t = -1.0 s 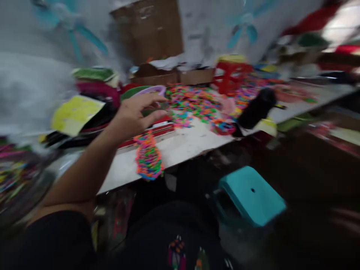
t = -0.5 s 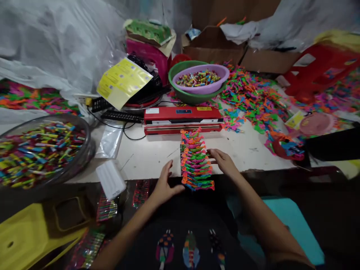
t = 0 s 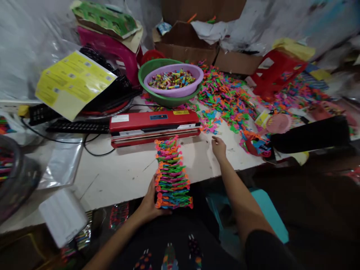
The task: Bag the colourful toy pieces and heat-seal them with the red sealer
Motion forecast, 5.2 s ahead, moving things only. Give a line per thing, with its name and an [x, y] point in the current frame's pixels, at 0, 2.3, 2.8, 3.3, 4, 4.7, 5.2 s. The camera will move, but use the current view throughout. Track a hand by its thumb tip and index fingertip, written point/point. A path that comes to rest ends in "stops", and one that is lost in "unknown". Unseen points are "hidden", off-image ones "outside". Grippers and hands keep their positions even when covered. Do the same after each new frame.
black rack filled with colourful toy pieces: hidden [174, 164] [174, 167] [172, 168] [174, 167] [170, 172] [172, 173]
pink toy piece with orange tip: hidden [187, 171] [187, 175] [186, 174] [184, 174] [182, 178] [179, 176]
right hand: [210, 141]/[209, 139] [178, 174]/[177, 174] [179, 177]/[180, 178] [180, 175]/[179, 176] [183, 174]/[176, 172] [181, 177]/[174, 174] [185, 174]/[177, 171]

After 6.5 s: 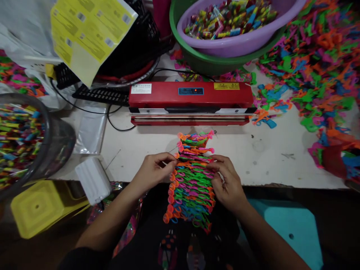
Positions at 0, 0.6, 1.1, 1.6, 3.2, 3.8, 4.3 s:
black rack filled with colourful toy pieces: [192, 182] [193, 182] [198, 175] [180, 155] [180, 155] [220, 159] [218, 160]
left hand: [176, 162]/[177, 165] [170, 170]/[170, 152] [168, 184]/[183, 168] [169, 155]/[163, 138] unknown
right hand: [216, 175]/[207, 168] [229, 170]/[227, 156] [222, 170]/[210, 163] [208, 168]/[203, 158] [216, 179]/[211, 165] [242, 194]/[248, 183] [237, 182]/[242, 174]

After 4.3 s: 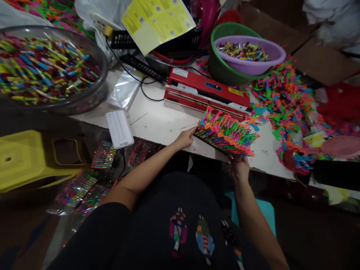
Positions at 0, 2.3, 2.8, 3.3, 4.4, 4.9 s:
clear plastic bag: hidden [233, 79] [279, 121] [268, 103] hidden [300, 100]
right hand: [233, 158]/[236, 154] [295, 111]/[273, 107] [318, 126]/[308, 125] [288, 121]/[284, 120] [271, 113]/[267, 115] [292, 110]/[281, 105]

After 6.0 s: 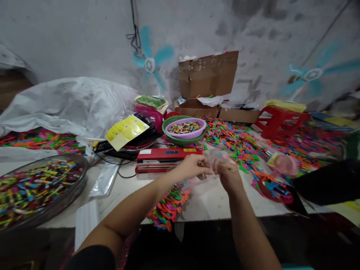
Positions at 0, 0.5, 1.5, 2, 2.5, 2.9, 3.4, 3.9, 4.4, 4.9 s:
black rack filled with colourful toy pieces: [170, 205] [170, 205] [178, 220] [176, 222] [176, 218] [177, 209] [175, 207] [174, 205] [170, 199] [180, 192]
clear plastic bag: [217, 161] [199, 150] [192, 170] [186, 168] [185, 180] [183, 179] [182, 180] [176, 180] [174, 175] [181, 171]
left hand: [216, 173]/[208, 169] [190, 135]/[185, 133] unknown
right hand: [215, 162]/[216, 175] [217, 145]/[217, 150] [196, 187]/[197, 183] unknown

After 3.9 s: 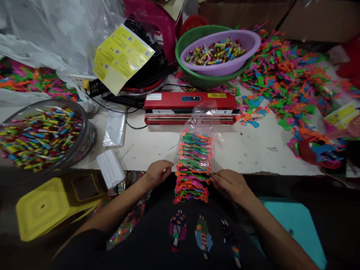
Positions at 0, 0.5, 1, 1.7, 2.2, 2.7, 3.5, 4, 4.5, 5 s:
black rack filled with colourful toy pieces: [193, 167] [190, 162] [201, 154] [200, 157] [202, 153] [205, 156] [204, 148] [208, 166] [218, 155] [219, 156]
clear plastic bag: [198, 141] [195, 135] [204, 128] [200, 134] [202, 135] [204, 139] [203, 130] [213, 145] [220, 143] [220, 145]
left hand: [170, 168]/[174, 167] [172, 159]/[174, 152] [189, 148]/[191, 148] [206, 185]/[203, 165] [202, 177]/[199, 159] [189, 172]/[186, 159] [186, 154]/[185, 157] [183, 179]/[181, 187] [196, 159]/[186, 171] [201, 174]/[198, 177]
right hand: [212, 180]/[212, 182] [204, 171]/[206, 170] [220, 158]/[221, 149] [204, 182]/[206, 162] [199, 178]/[205, 159] [216, 178]/[219, 162] [217, 149]/[216, 152] [233, 184]/[234, 190] [241, 166]/[244, 173] [230, 165]/[231, 158]

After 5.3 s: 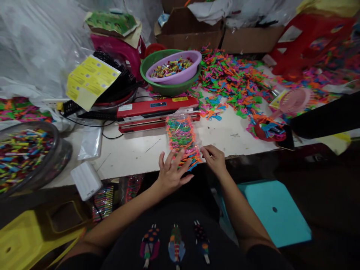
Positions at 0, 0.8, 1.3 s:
left hand: [189, 172]/[189, 159] [184, 161]/[182, 150] [176, 157]/[178, 149]
right hand: [202, 149]/[199, 152] [193, 146]/[198, 142] [197, 147]/[197, 144]

